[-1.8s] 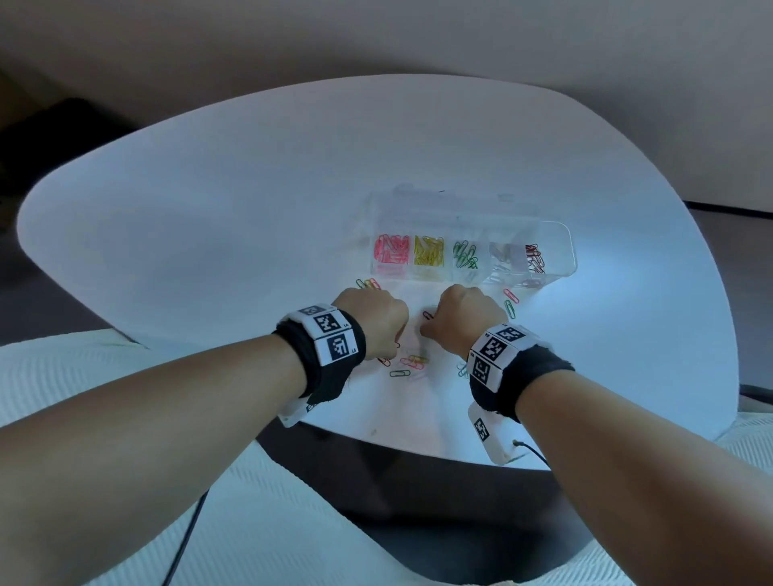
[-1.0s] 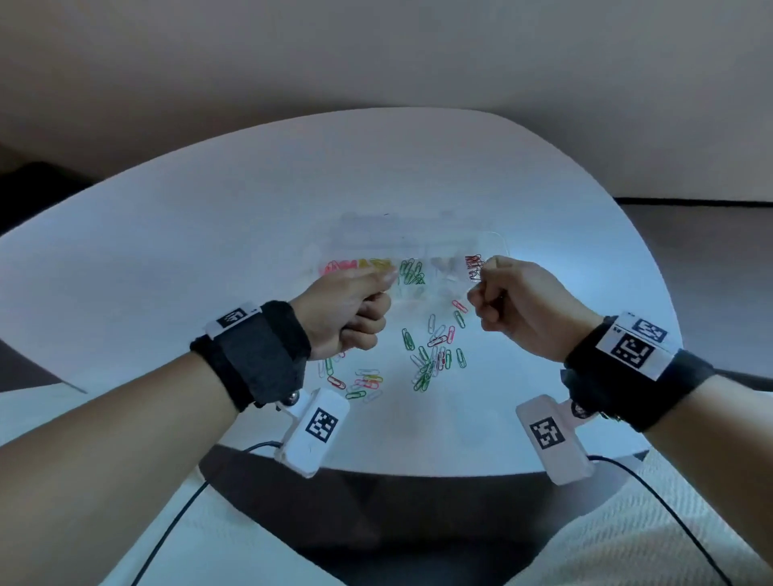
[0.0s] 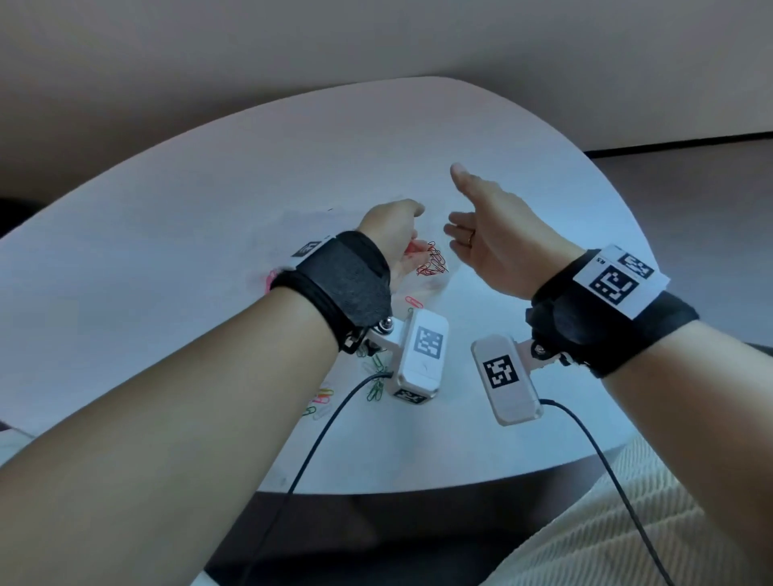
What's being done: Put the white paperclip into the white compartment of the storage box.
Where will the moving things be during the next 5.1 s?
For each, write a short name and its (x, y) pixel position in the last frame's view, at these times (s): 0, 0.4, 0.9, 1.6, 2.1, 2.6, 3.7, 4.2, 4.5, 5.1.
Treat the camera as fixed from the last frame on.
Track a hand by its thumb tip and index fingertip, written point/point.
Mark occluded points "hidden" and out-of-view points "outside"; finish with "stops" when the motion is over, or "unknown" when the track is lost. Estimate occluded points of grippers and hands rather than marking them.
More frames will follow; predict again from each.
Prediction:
pink paperclip: hidden hidden hidden hidden hidden hidden (272, 341) (272, 340) (295, 361) (295, 361)
dark red paperclip: hidden hidden hidden hidden hidden hidden (258, 366) (258, 366) (302, 352) (324, 361)
left hand: (420, 210)/(422, 222) (424, 224)/(433, 226) (368, 343)/(379, 337) (300, 358)/(300, 351) (272, 395)/(282, 387) (285, 406)/(284, 402) (279, 363)/(265, 355) (283, 366)/(258, 352) (280, 368)/(265, 359) (271, 357)/(264, 352)
right hand: (449, 167)/(451, 186) (446, 206)/(436, 212) (437, 309)/(405, 299) (407, 342)/(400, 346) (411, 352)/(417, 353) (410, 363)/(427, 355) (301, 360)/(275, 343) (306, 357)/(277, 333) (327, 342)/(323, 345) (328, 333)/(345, 341)

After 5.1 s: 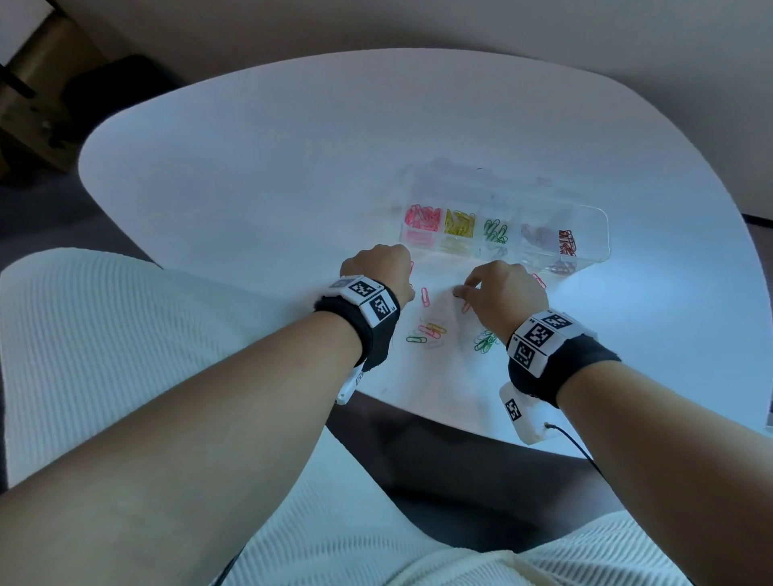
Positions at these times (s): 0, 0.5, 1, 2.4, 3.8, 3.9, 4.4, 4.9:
left hand: (401, 286)/(396, 279) (433, 254)/(425, 264) (476, 250)/(495, 243) (591, 226)/(589, 239) (477, 275)/(483, 282) (469, 274)/(481, 277) (472, 310)/(487, 328) (497, 352)/(476, 346)
right hand: (460, 283)/(470, 296) (459, 294)/(473, 300) (545, 254)/(574, 271) (610, 257)/(592, 265) (566, 304)/(556, 315) (582, 311)/(574, 308) (527, 335)/(528, 330) (557, 309)/(562, 309)

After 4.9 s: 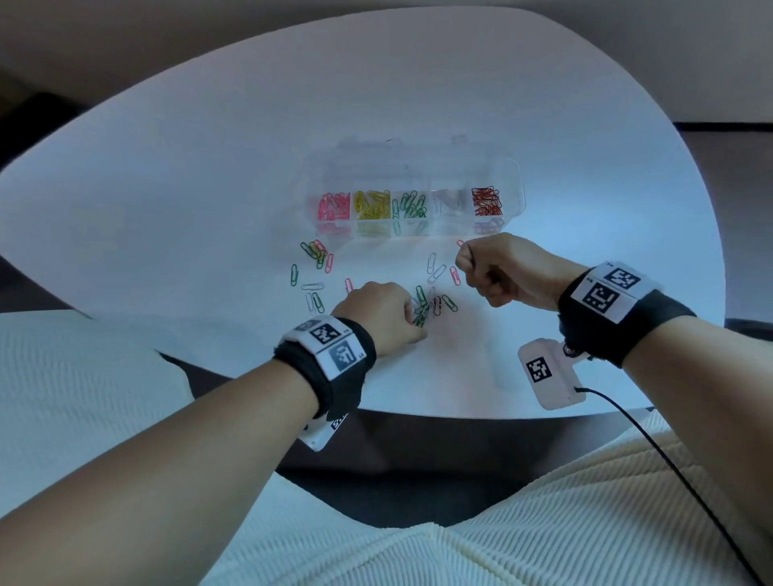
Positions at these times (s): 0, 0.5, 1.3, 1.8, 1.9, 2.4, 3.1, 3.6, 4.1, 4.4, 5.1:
bunch of green paperclips: hidden hidden hidden hidden hidden (395, 278) (377, 232) (364, 198) (411, 202) stops
bunch of green paperclips: (495, 278) (486, 288) (471, 305) hidden hidden hidden hidden (430, 189) (411, 202) stops
left hand: (426, 327)/(405, 325) (410, 324)/(398, 325) (407, 330)/(392, 326) (371, 283)/(367, 293) (374, 279)/(365, 285) (408, 256)/(393, 280) (377, 242)/(376, 261) (375, 165)/(385, 173) (407, 146)/(409, 172) (406, 195)/(419, 192) (402, 308)/(404, 306)
right hand: (473, 272)/(474, 272) (455, 300)/(462, 296) (450, 296)/(467, 295) (413, 325)/(417, 322) (420, 328)/(421, 325) (419, 321)/(436, 320) (465, 267)/(454, 239) (405, 163)/(407, 166) (472, 158)/(466, 167) (465, 272)/(463, 272) (450, 310)/(469, 317)

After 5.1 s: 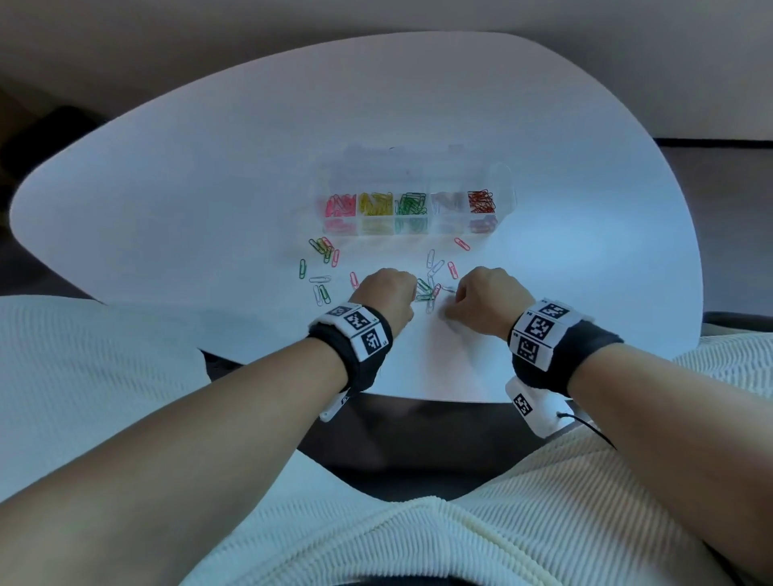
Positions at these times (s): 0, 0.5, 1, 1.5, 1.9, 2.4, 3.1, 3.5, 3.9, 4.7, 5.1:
bunch of white paperclips: hidden (491, 291) hidden hidden hidden hidden hidden hidden hidden hidden (472, 282)
left hand: (402, 304)/(404, 302) (397, 298)/(405, 304) (412, 301)/(425, 290) (410, 296)/(407, 298) (399, 270)/(393, 276) (414, 284)/(397, 279) (430, 304)/(431, 296) (426, 300)/(419, 298) (415, 315)/(404, 312) (400, 299)/(403, 289) (402, 290)/(406, 278)
right hand: (448, 305)/(465, 313) (484, 285)/(494, 281) (461, 290)/(465, 289) (479, 286)/(487, 297) (449, 283)/(474, 300) (438, 314)/(451, 307) (478, 273)/(494, 270) (459, 261)/(459, 268) (447, 280)/(445, 280) (463, 263)/(484, 259) (464, 272)/(448, 274)

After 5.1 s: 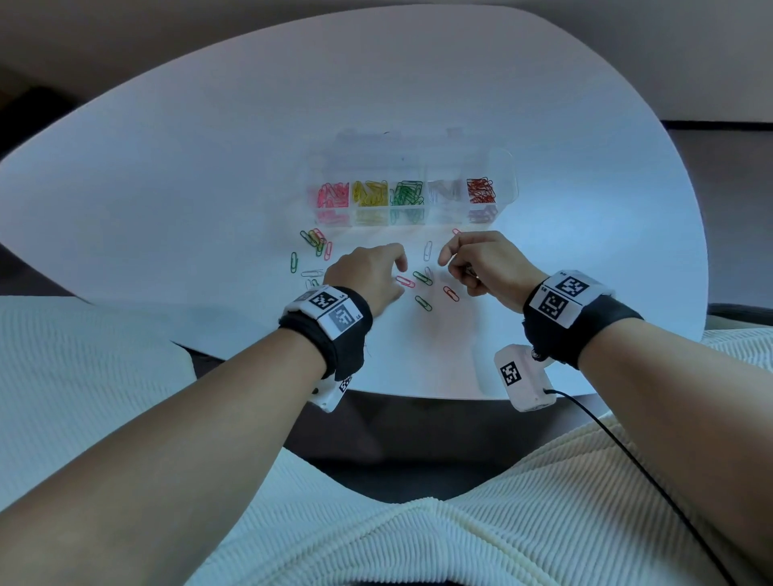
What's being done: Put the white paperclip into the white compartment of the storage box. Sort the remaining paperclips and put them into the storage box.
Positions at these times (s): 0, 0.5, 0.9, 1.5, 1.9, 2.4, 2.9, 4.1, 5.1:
bunch of white paperclips: (471, 273) (477, 273) (482, 274) (467, 260) hidden hidden hidden (494, 196) (458, 193)
bunch of white paperclips: hidden (384, 262) hidden hidden hidden hidden hidden (417, 217) (437, 199)
left hand: (399, 282)/(403, 269) (389, 225)/(420, 243) (430, 248)/(453, 240) (406, 247)/(392, 246) (386, 260)/(384, 260) (371, 258)/(381, 244) (380, 273)/(364, 272) (430, 192)/(439, 193) (452, 188)/(452, 204)
right hand: (463, 263)/(447, 265) (442, 275)/(432, 271) (492, 214)/(450, 250) (478, 241)/(441, 239) (454, 252)/(441, 255) (437, 268)/(439, 266) (427, 273)/(440, 269) (482, 173)/(492, 166) (500, 195)/(470, 209)

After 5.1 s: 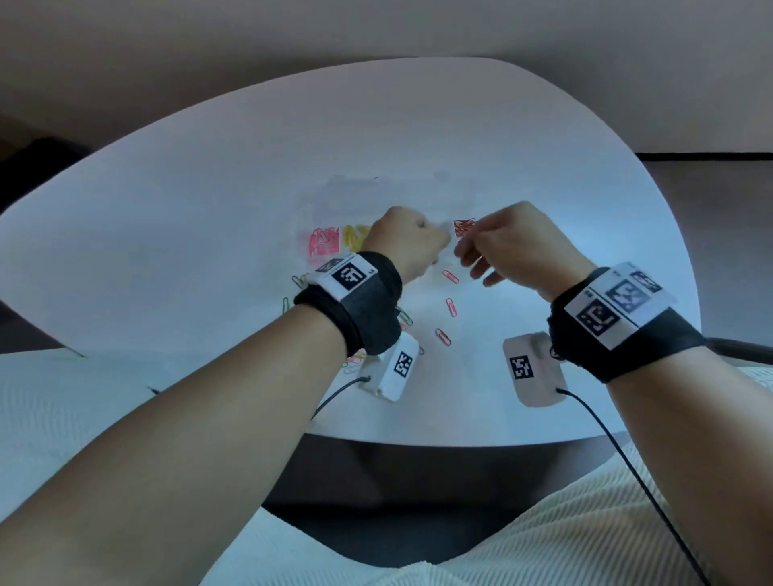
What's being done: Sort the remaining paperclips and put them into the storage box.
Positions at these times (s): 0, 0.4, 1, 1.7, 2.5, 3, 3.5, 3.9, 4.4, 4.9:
pink paperclip: (451, 275) (455, 281) (476, 289) hidden hidden hidden hidden hidden hidden hidden
left hand: (440, 235)/(441, 249) (427, 329)/(435, 326) (441, 303)/(445, 305) (362, 278)/(365, 291) (339, 313)/(342, 314) (318, 243)/(301, 248) (285, 226)/(290, 222) (300, 214)/(306, 217) (308, 198)/(317, 200) (365, 306)/(378, 303)
right hand: (487, 241)/(458, 255) (469, 287)/(457, 291) (480, 289)/(480, 288) (455, 296)/(441, 296) (408, 316)/(416, 318) (384, 269)/(407, 261) (336, 239)/(335, 234) (306, 216)/(303, 217) (379, 231)/(385, 218) (418, 337)/(417, 329)

